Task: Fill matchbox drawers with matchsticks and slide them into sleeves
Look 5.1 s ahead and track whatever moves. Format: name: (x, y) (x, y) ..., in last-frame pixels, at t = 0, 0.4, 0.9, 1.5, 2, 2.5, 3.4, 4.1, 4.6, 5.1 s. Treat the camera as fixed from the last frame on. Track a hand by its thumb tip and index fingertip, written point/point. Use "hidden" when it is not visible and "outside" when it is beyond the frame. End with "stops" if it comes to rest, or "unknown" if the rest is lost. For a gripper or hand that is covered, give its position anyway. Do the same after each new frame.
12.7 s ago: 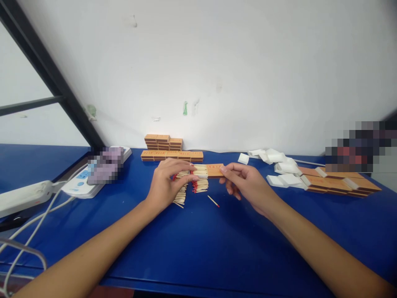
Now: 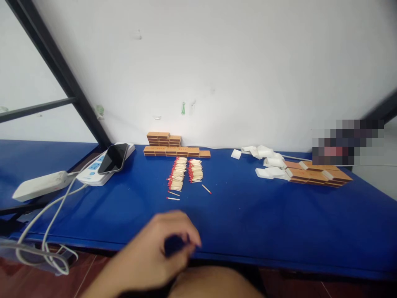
white matchbox drawer: (236, 154) (236, 154) (236, 154) (236, 153) (199, 175) (195, 176) (186, 161) (188, 163) (192, 166) (196, 169)
small bunch of matchsticks: hidden hidden hidden hidden hidden hidden hidden (204, 180) (206, 166) (200, 169)
left hand: (198, 250)/(203, 251) (176, 195)/(176, 187) (177, 189)/(176, 176) (191, 144)/(185, 147) (197, 183)/(200, 165) (196, 187)/(198, 177) (186, 170)/(184, 159) (186, 173)/(185, 160) (191, 178)/(191, 163) (197, 181)/(196, 166)
right hand: (187, 267)/(184, 261) (215, 186)/(204, 188) (199, 182)/(199, 185) (231, 154)/(236, 157) (210, 178)/(209, 184) (206, 179)/(204, 186) (203, 181)/(204, 184) (212, 177)/(213, 183) (214, 166)/(217, 170) (207, 171)/(207, 175)

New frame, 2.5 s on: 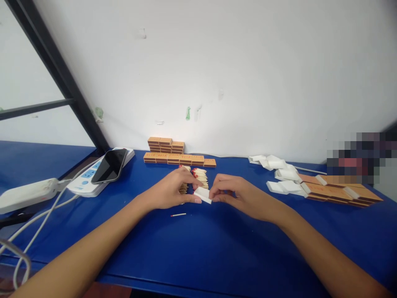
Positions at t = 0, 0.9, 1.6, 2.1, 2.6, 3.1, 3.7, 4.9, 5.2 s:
white matchbox drawer: (203, 195) (192, 174) (193, 177) (199, 181) (203, 185) (202, 183) (200, 178) (196, 178) (199, 181)
small bunch of matchsticks: hidden hidden (210, 194) (212, 178) (206, 183) hidden hidden hidden hidden
red-tipped matchstick: hidden hidden hidden hidden hidden hidden hidden (206, 200) (206, 183)
left hand: (201, 203)/(203, 192) (189, 182)/(187, 169) (189, 185)/(189, 171) (195, 191)/(196, 175) (202, 197)/(202, 180) (200, 193)/(199, 177) (197, 187)/(196, 172) (195, 185)/(195, 172) (198, 190)/(197, 175)
right hand: (214, 196)/(211, 204) (208, 195)/(210, 199) (219, 191)/(220, 198) (223, 179)/(225, 184) (214, 185)/(215, 190) (220, 182)/(220, 185) (213, 184)/(212, 186) (214, 195)/(216, 201) (215, 183)/(215, 187)

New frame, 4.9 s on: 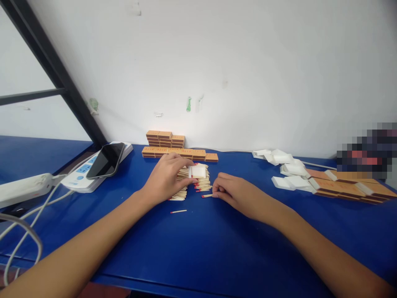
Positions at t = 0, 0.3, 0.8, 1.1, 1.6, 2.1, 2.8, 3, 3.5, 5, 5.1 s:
white matchbox drawer: (197, 172) (200, 175) (200, 174) (199, 173) (198, 172) (198, 172) (198, 173) (199, 173) (204, 180) (199, 174) (199, 174)
red-tipped matchstick: (207, 195) (207, 178) hidden hidden hidden hidden hidden hidden hidden hidden hidden
red-tipped matchstick: (221, 186) (221, 186) (221, 186) (226, 196) (218, 195) (204, 195) (204, 198) (203, 199) (206, 180) hidden hidden
left hand: (196, 181)/(195, 166) (198, 185)/(198, 170) (197, 184)/(197, 169) (196, 183)/(196, 168) (196, 182)/(195, 167) (196, 181)/(195, 167) (196, 182)/(195, 167) (196, 182)/(195, 167) (203, 190)/(202, 174) (196, 182)/(195, 168) (196, 182)/(195, 168)
right hand: (216, 191)/(218, 196) (217, 177)/(217, 182) (223, 180)/(221, 180) (228, 187)/(224, 195) (223, 195)/(226, 198) (210, 193)/(210, 195) (209, 197)/(210, 199) (209, 197)/(213, 202) (214, 179)/(214, 182) (213, 190)/(213, 195) (212, 190)/(213, 195)

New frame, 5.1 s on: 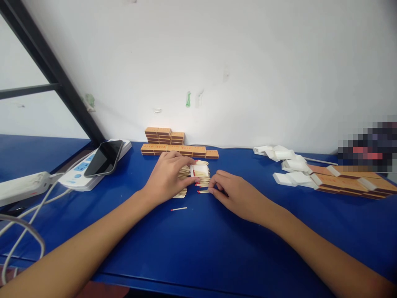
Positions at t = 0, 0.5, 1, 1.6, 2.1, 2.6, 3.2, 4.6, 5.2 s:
white matchbox drawer: (199, 171) (199, 171) (205, 177) (199, 169) (198, 169) (207, 178) (198, 169) (198, 170) (200, 171)
red-tipped matchstick: (204, 192) (206, 190) (207, 176) hidden hidden hidden hidden hidden hidden
red-tipped matchstick: hidden hidden hidden (203, 187) (201, 189) (208, 173) hidden hidden hidden
left hand: (196, 179)/(195, 165) (197, 180)/(195, 166) (204, 188)/(203, 171) (196, 178)/(195, 164) (196, 177)/(194, 164) (205, 188)/(203, 172) (196, 177)/(194, 164) (196, 178)/(194, 165) (199, 181)/(197, 166)
right hand: (213, 187)/(213, 193) (216, 186)/(215, 191) (216, 175)/(215, 178) (212, 187)/(212, 191) (211, 188)/(211, 192) (215, 174)/(215, 177) (213, 185)/(209, 188) (214, 185)/(214, 189) (217, 174)/(215, 177)

